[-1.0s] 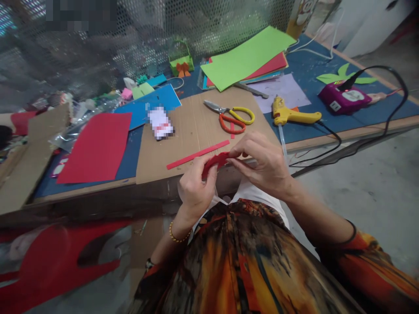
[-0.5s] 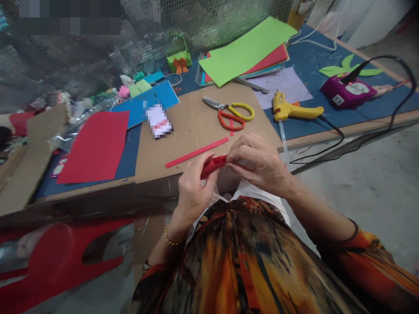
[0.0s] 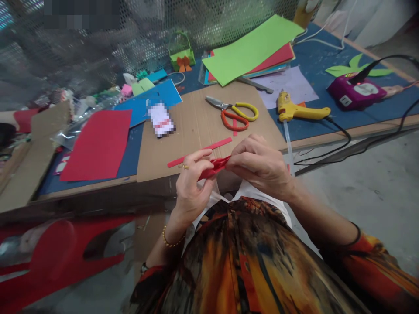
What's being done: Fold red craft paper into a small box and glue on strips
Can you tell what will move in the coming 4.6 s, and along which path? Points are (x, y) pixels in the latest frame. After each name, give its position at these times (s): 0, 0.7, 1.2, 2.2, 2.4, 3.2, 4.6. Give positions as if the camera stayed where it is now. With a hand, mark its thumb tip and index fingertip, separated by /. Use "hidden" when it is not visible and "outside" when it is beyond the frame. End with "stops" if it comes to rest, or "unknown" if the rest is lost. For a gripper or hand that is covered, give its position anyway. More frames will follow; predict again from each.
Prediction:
folded red craft paper: (215, 167) (217, 166) (216, 166) (215, 172) (216, 174) (214, 168) (196, 134)
long red paper strip: (200, 152) (200, 152) (200, 152) (200, 152) (200, 152) (200, 152) (224, 148)
left hand: (217, 171)/(218, 166) (216, 171)/(217, 172) (215, 174)/(214, 175) (213, 176)/(213, 179) (216, 179)/(214, 185) (209, 172)/(214, 175) (205, 138)/(200, 142)
right hand: (228, 168)/(228, 169) (228, 166)/(226, 171) (231, 171)/(219, 173) (232, 179)/(222, 179) (235, 181)/(223, 181) (234, 175)/(227, 177) (253, 128)/(256, 130)

